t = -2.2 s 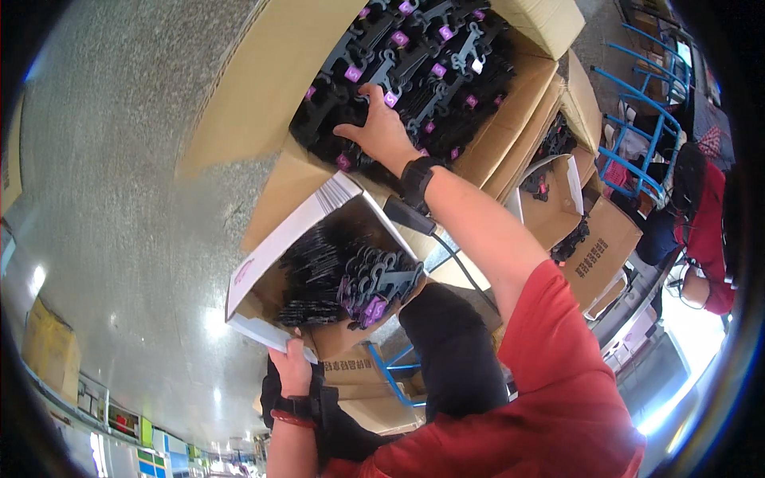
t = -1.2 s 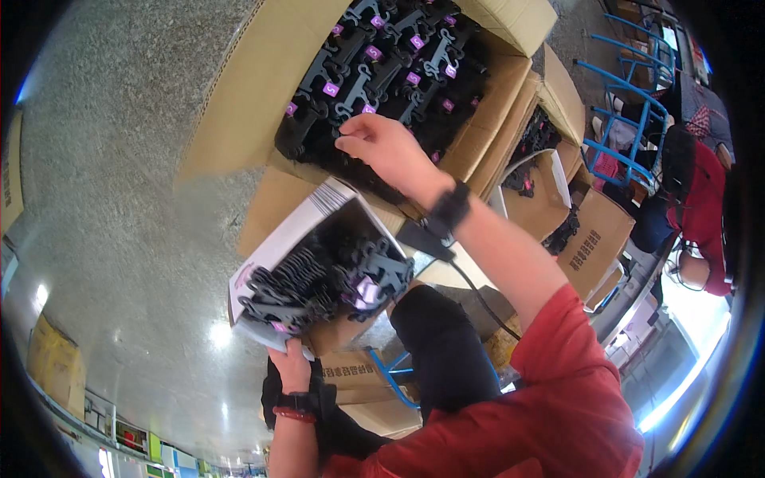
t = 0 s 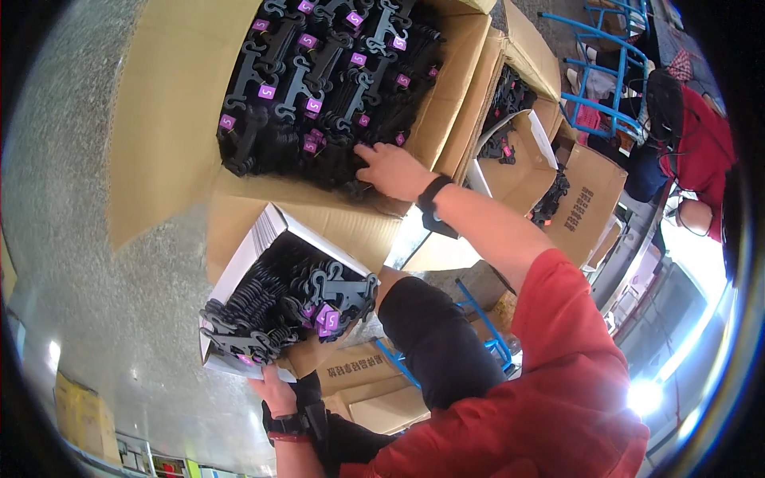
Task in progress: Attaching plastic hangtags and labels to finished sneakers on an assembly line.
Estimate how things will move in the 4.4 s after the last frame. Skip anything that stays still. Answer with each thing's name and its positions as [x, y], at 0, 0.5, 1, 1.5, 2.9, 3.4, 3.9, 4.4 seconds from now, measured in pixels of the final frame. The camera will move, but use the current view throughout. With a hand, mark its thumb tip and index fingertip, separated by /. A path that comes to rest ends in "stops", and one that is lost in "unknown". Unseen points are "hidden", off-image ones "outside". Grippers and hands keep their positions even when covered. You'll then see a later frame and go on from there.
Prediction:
white shoebox of hangers: [290, 293] [300, 278] [331, 300] [509, 410] [625, 324] [630, 312] stops
bundle of black plastic hangers: [243, 331] [258, 299] [272, 340] [496, 439] [633, 307] [637, 299] stops
bundle of black plastic hangers: [353, 173] [408, 212] [316, 395] outside [618, 377] [592, 361] [582, 357] [569, 362]
left hand: [270, 362]/[256, 346] [282, 348]/[270, 335] [310, 386]/[305, 364] [406, 469]/[388, 440] [625, 310]/[627, 304] [623, 308]/[618, 301] [581, 363]/[582, 349] [569, 363]/[577, 356]
right hand: [374, 182]/[359, 171] [423, 262]/[412, 237] [374, 419]/[354, 418] outside [615, 377]/[618, 381] [588, 364]/[593, 364] [579, 365]/[587, 362] [557, 368]/[572, 358]

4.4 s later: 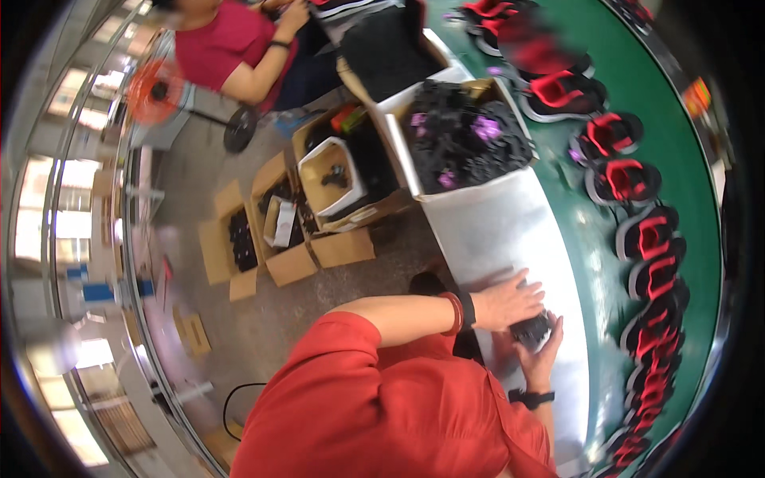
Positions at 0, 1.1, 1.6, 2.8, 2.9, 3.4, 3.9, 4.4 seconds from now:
bundle of black plastic hangers: [531, 329] [543, 290] [487, 317] [504, 319] [509, 337] [541, 375] [560, 376] [565, 386]
left hand: [509, 327]/[538, 305] [541, 297]/[555, 279] [525, 295]/[524, 292] [461, 344]/[546, 292] [462, 352]/[554, 315] [530, 392]/[558, 358] [548, 387]/[550, 372] [547, 400]/[562, 381]
right hand: [512, 347]/[560, 316] [508, 320]/[552, 289] [492, 349]/[504, 337] [469, 386]/[491, 385] [482, 385]/[499, 388] [488, 424]/[483, 427] [499, 428]/[493, 422] [499, 407]/[496, 403]

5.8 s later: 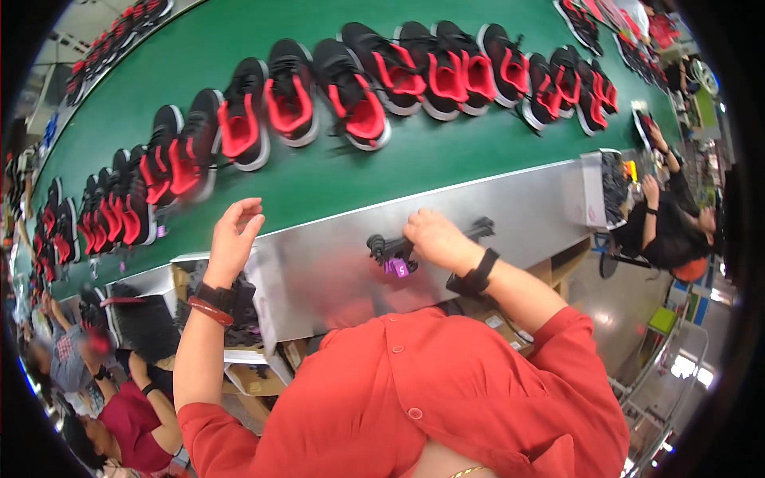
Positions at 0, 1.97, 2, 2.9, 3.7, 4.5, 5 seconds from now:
bundle of black plastic hangers: [392, 252] hidden hidden [468, 225] stops
black and red sneaker: [245, 114] [236, 112] [236, 112] [228, 115] [233, 114] [239, 94] [239, 94]
black and red sneaker: [290, 93] [290, 93] [290, 93] [279, 95] [271, 91] stops
black and red sneaker: [353, 96] [353, 96] [353, 96] [353, 96] [353, 96] [340, 97] [336, 95]
black hanger with purple label: hidden [245, 191] [248, 193] [254, 175] [251, 159] stops
left hand: [261, 219]/[259, 202] [245, 190]/[260, 166] [244, 191]/[259, 167] [238, 186]/[253, 174] [229, 184]/[250, 149] [333, 146]/[339, 132] [341, 157]/[342, 143]
right hand: [422, 245]/[414, 236] [260, 176]/[256, 173] [265, 165]/[261, 157] [281, 149]/[284, 150] [241, 322]/[216, 292] [449, 234]/[446, 225] [411, 171]/[401, 166]

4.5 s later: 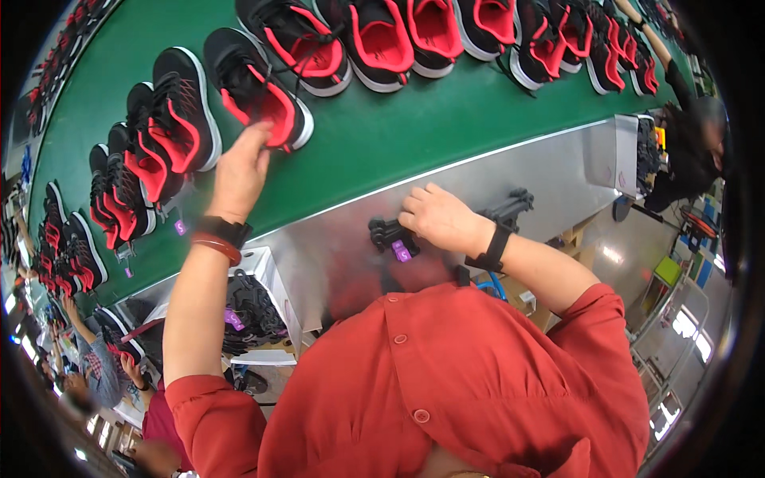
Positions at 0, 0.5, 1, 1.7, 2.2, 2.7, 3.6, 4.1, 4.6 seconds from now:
black and red sneaker: [257, 90] [250, 95] [250, 95] [243, 96] [240, 100] [239, 103] [211, 107] stops
black and red sneaker: [296, 42] [296, 42] [296, 42] [296, 42] [292, 56] [289, 59] [261, 75] stops
black and red sneaker: [368, 36] [368, 36] [368, 36] [368, 36] [368, 36] [368, 36] [362, 21] [337, 38] [330, 40]
black hanger with purple label: hidden [331, 169] [312, 170] [289, 164] [281, 156] [283, 160] hidden hidden hidden
black hanger with purple label: hidden hidden hidden hidden hidden hidden hidden [437, 134] [372, 136]
left hand: [263, 151]/[265, 133] [274, 162]/[271, 147] [276, 160]/[270, 146] [276, 178]/[285, 133] [263, 184]/[275, 155] [260, 186]/[273, 160] [345, 96]/[361, 62] [344, 108]/[351, 92] [340, 114]/[349, 98]
right hand: [418, 233]/[413, 225] [356, 176]/[346, 166] [331, 185]/[325, 158] [305, 117]/[303, 106] [320, 138]/[318, 121] [311, 141]/[313, 126] [461, 211]/[463, 207] [441, 153]/[433, 149] [372, 146]/[378, 153]

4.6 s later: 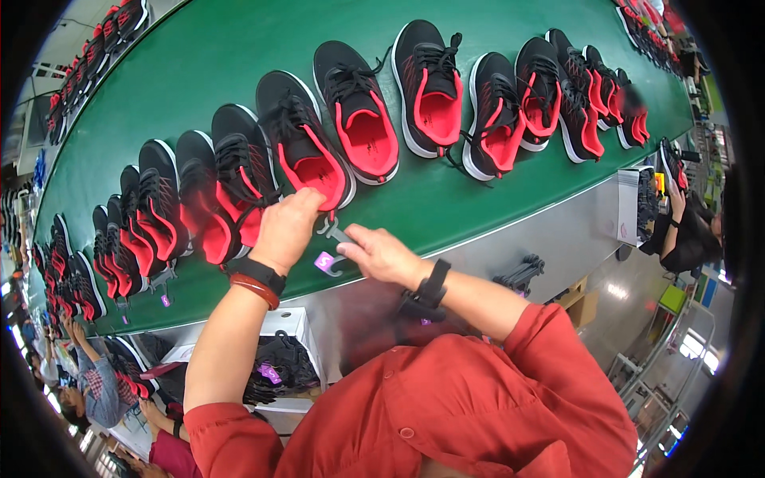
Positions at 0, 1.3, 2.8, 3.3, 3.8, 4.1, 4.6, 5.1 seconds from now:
black and red sneaker: [305, 141] [294, 141] [286, 138] stops
black and red sneaker: [356, 112] [357, 122] [343, 126] stops
black and red sneaker: [427, 88] [427, 88] [432, 127] [416, 123] [414, 126] [412, 121] [426, 122] [426, 122]
black and red sneaker: [493, 116] [493, 116] [493, 116] [489, 116] [479, 116] [477, 129] [487, 126] [487, 126]
black and red sneaker: [538, 93] [538, 93] [538, 93] [538, 93] [538, 93] [538, 93] [538, 93] [535, 110]
black hanger with purple label: [336, 244] [340, 226] stops
black hanger with purple label: hidden hidden [458, 231] [454, 196] [451, 206] [456, 211] stops
left hand: [315, 213]/[322, 199] [302, 244]/[329, 206] [421, 213]/[449, 194] [407, 212]/[424, 194] [411, 217]/[432, 195] [404, 218]/[438, 189] [492, 164]/[512, 143] [514, 170]/[520, 159]
right hand: [340, 246]/[347, 248] [384, 195]/[368, 172] [443, 227]/[443, 232] [475, 192]/[483, 174] [467, 189]/[470, 179] [489, 211]/[489, 190] [491, 274]/[492, 262] [563, 178]/[557, 182]

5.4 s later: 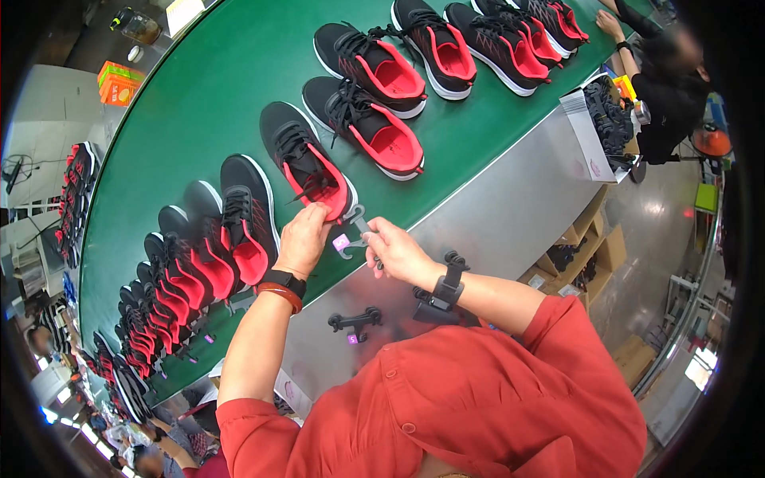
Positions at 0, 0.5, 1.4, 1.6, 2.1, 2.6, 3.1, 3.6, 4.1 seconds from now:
black and red sneaker: [307, 161] [307, 165] [302, 172] [300, 174] [281, 183] stops
black and red sneaker: [363, 128] [363, 128] [342, 147] [346, 146] [326, 155] stops
black and red sneaker: [371, 71] [371, 71] [371, 71] [371, 71] [371, 71] [371, 71] [379, 71] [358, 91] [347, 95]
black and red sneaker: [433, 48] [433, 48] [433, 48] [433, 48] [433, 48] [433, 48] [433, 48] [433, 48] [407, 60]
black hanger with purple label: [354, 231] [344, 255] [335, 236] [328, 248] [325, 256] hidden hidden hidden hidden
black hanger with purple label: hidden hidden hidden hidden hidden [436, 159] [414, 153] [427, 142] [399, 142]
left hand: [329, 224]/[327, 212] [337, 247]/[348, 224] [314, 250]/[329, 230] [315, 253]/[332, 231] [288, 251]/[294, 223] [385, 143]/[388, 113] [390, 128]/[392, 122] [400, 155]/[412, 127] [371, 168]/[382, 149]
right hand: [364, 234]/[364, 236] [360, 234]/[359, 235] [367, 222]/[366, 208] [361, 213]/[356, 206] [393, 305]/[391, 294] [449, 168]/[442, 162] [427, 147]/[419, 159] [462, 104]/[444, 86] [433, 128]/[429, 113]

